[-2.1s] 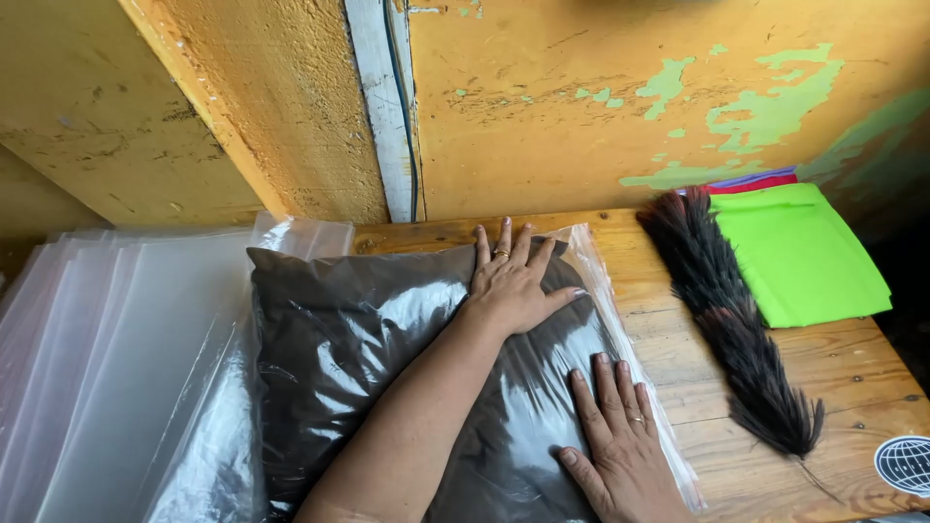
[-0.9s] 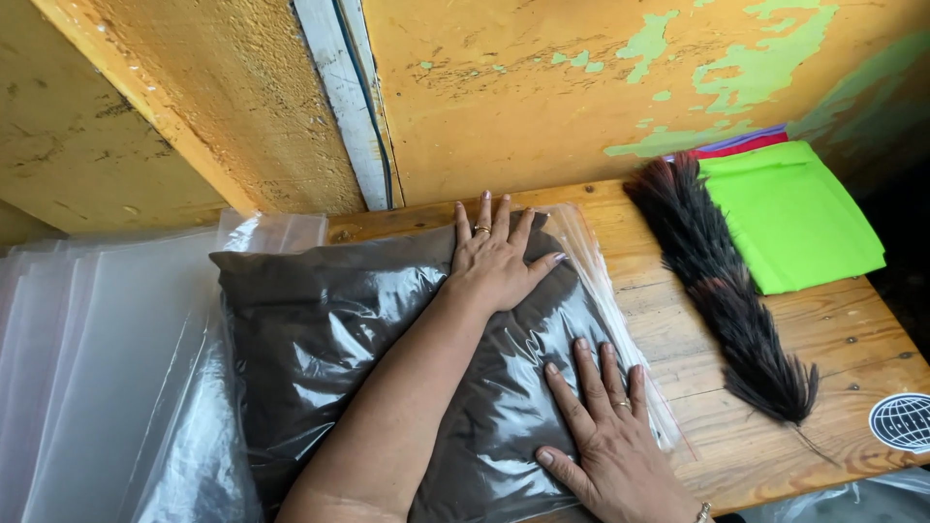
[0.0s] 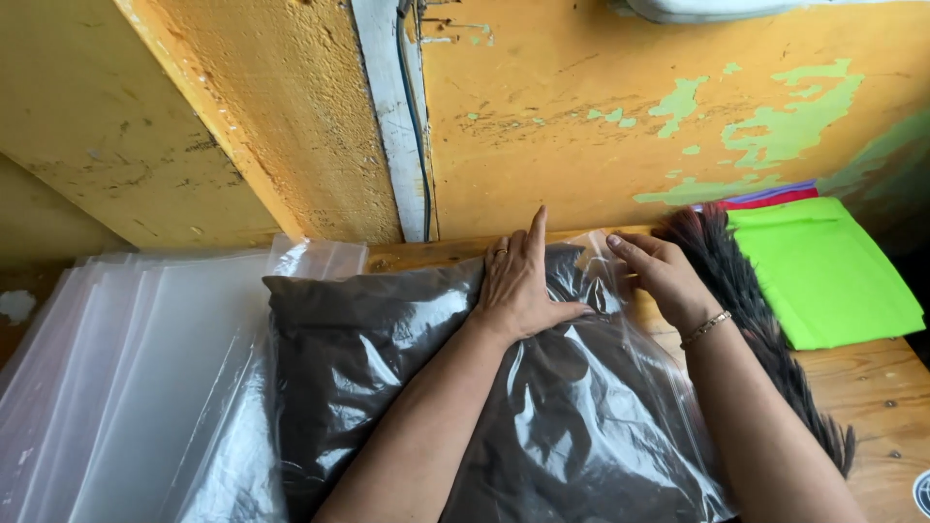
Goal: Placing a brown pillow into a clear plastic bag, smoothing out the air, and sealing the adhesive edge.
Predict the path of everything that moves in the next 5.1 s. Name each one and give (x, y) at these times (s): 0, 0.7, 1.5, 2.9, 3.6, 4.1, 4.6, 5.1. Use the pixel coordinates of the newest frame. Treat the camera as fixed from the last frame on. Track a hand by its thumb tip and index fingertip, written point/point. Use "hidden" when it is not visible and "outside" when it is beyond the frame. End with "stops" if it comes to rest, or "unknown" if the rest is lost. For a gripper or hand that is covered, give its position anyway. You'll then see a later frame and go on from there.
brown pillow in clear plastic zip bag: (472, 407) (474, 394) (483, 411) (478, 387) stops
left hand: (588, 313)/(540, 204) (617, 306)/(578, 248) (621, 400)/(591, 319) (570, 242)/(545, 251) (579, 240)/(560, 244) (565, 238)/(562, 237) (614, 231)/(598, 225) (594, 228)/(588, 238)
right hand: (607, 242)/(612, 241) (586, 259)/(590, 267) (586, 261)/(585, 261) (587, 250)/(590, 256) (610, 231)/(613, 238) (608, 241)/(600, 264) (602, 282)/(599, 288) (623, 238)/(602, 237)

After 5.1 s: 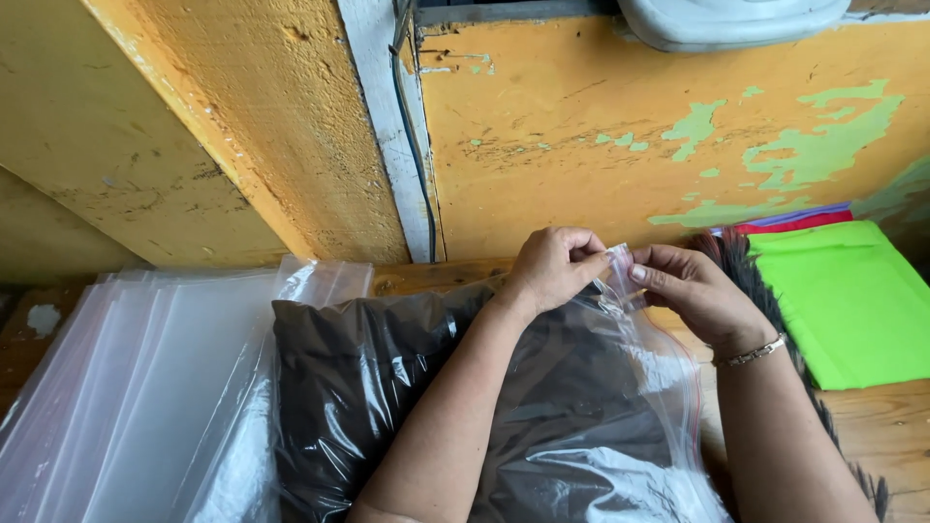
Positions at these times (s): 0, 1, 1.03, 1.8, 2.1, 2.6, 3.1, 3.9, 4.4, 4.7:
left hand: (604, 258)/(598, 269) (608, 265)/(610, 262) (609, 264)/(610, 262) (606, 259)/(608, 258) (607, 267)/(606, 261) (604, 266)/(609, 263) (597, 279)/(599, 261) (598, 269)/(602, 259) (598, 251)/(603, 252) (598, 249)/(600, 252)
right hand: (634, 272)/(612, 269) (609, 275)/(614, 275) (608, 274)/(614, 274) (604, 272)/(606, 275) (612, 276)/(611, 283) (608, 278)/(613, 274) (603, 279)/(610, 269) (607, 273)/(610, 275) (607, 291)/(611, 298) (613, 287)/(613, 294)

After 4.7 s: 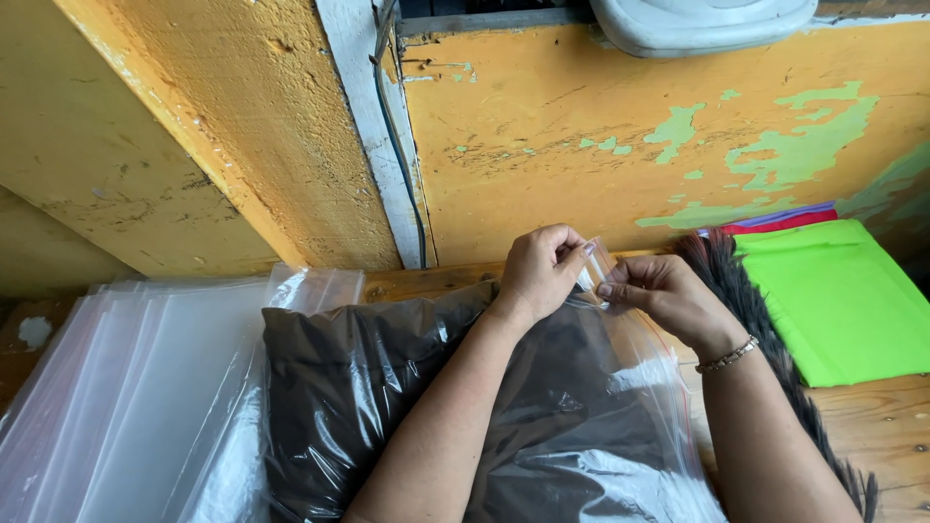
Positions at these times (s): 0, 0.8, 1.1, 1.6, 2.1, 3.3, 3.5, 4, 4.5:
brown pillow in clear plastic zip bag: (468, 415) (467, 438) (464, 450) (476, 461) (475, 462) (466, 452) (466, 453) (465, 454) (475, 463)
left hand: (584, 251)/(586, 253) (614, 313)/(581, 306) (617, 329)/(592, 312) (655, 336)/(601, 314) (674, 387)/(636, 319) (658, 397)/(624, 325) (644, 375)/(617, 324) (649, 382)/(611, 330) (609, 363)/(619, 324)
right hand: (600, 288)/(600, 295) (680, 338)/(695, 347) (693, 494)/(714, 502) outside (690, 459)/(651, 428) outside outside outside outside

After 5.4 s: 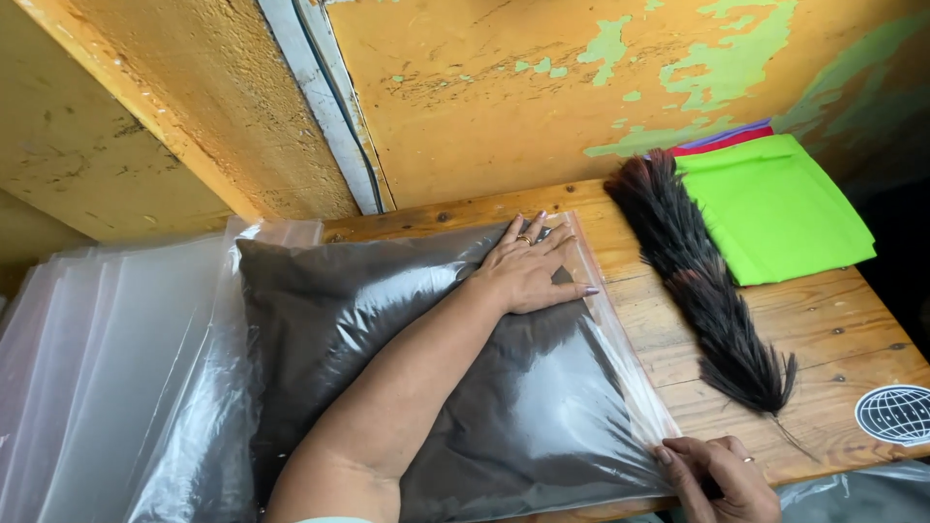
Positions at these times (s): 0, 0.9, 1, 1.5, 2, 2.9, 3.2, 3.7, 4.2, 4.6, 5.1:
left hand: (595, 290)/(575, 239) (589, 292)/(578, 236) (591, 292)/(576, 237) (591, 291)/(576, 236) (591, 298)/(575, 235) (589, 295)/(576, 237) (591, 290)/(577, 232) (594, 290)/(583, 224) (596, 289)/(589, 209) (598, 290)/(581, 217) (597, 291)/(581, 221)
right hand: (658, 446)/(668, 440) (647, 447)/(648, 439) (648, 447)/(650, 442) (654, 461)/(653, 448) (676, 379)/(652, 342) (600, 281)/(583, 255) (602, 261)/(607, 253) (584, 264)/(591, 267) (584, 262)/(586, 257) (584, 262)/(590, 247) (577, 266)/(584, 261)

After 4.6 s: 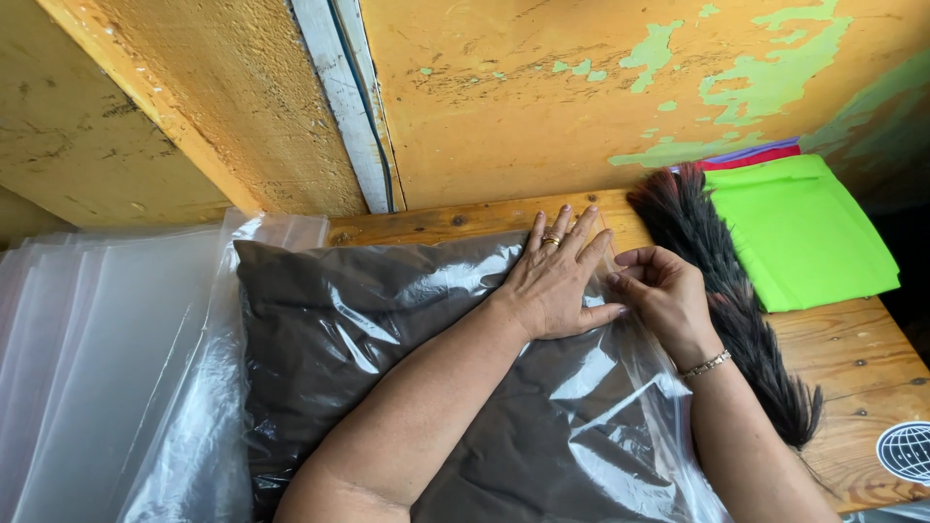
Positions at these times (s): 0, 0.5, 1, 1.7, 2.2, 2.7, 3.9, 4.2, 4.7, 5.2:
left hand: (624, 312)/(608, 232) (622, 312)/(607, 236) (619, 313)/(610, 237) (596, 249)/(578, 217) (582, 272)/(577, 264) (584, 271)/(585, 264) (597, 282)/(591, 217) (596, 267)/(601, 237) (595, 275)/(585, 215) (593, 275)/(594, 220)
right hand: (607, 279)/(613, 263) (599, 282)/(606, 278) (602, 282)/(612, 275) (602, 299)/(610, 256) (595, 297)/(593, 278) (599, 285)/(601, 285) (593, 295)/(592, 292) (596, 291)/(598, 286) (602, 296)/(604, 293) (591, 304)/(591, 300)

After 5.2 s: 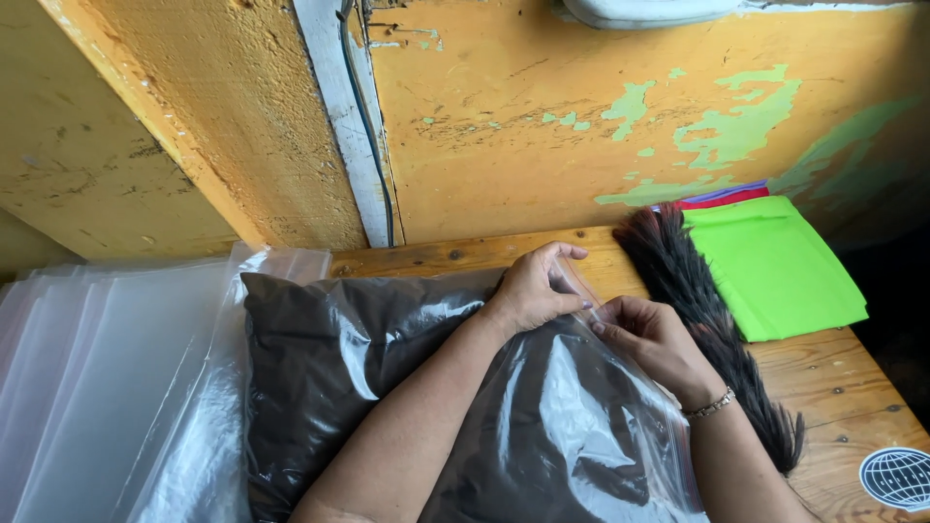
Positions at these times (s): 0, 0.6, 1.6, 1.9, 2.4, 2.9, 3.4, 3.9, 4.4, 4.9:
brown pillow in clear plastic zip bag: (459, 407) (459, 403) (459, 401) (461, 402) (456, 402) (452, 404) (451, 414) (444, 419) stops
left hand: (584, 307)/(583, 255) (586, 307)/(587, 264) (585, 290)/(585, 288) (586, 295)/(586, 291) (572, 268)/(567, 247) (596, 316)/(587, 314) (610, 319)/(587, 299) (618, 335)/(596, 301) (612, 341)/(596, 300) (614, 344)/(594, 296)
right hand: (583, 334)/(582, 330) (587, 326)/(589, 325) (590, 324)/(592, 323) (581, 314)/(581, 320) (600, 326)/(602, 339) (598, 331)/(602, 346) (619, 359)/(622, 380) (657, 428)/(650, 432) (658, 475)/(659, 490) (672, 502)/(685, 488)

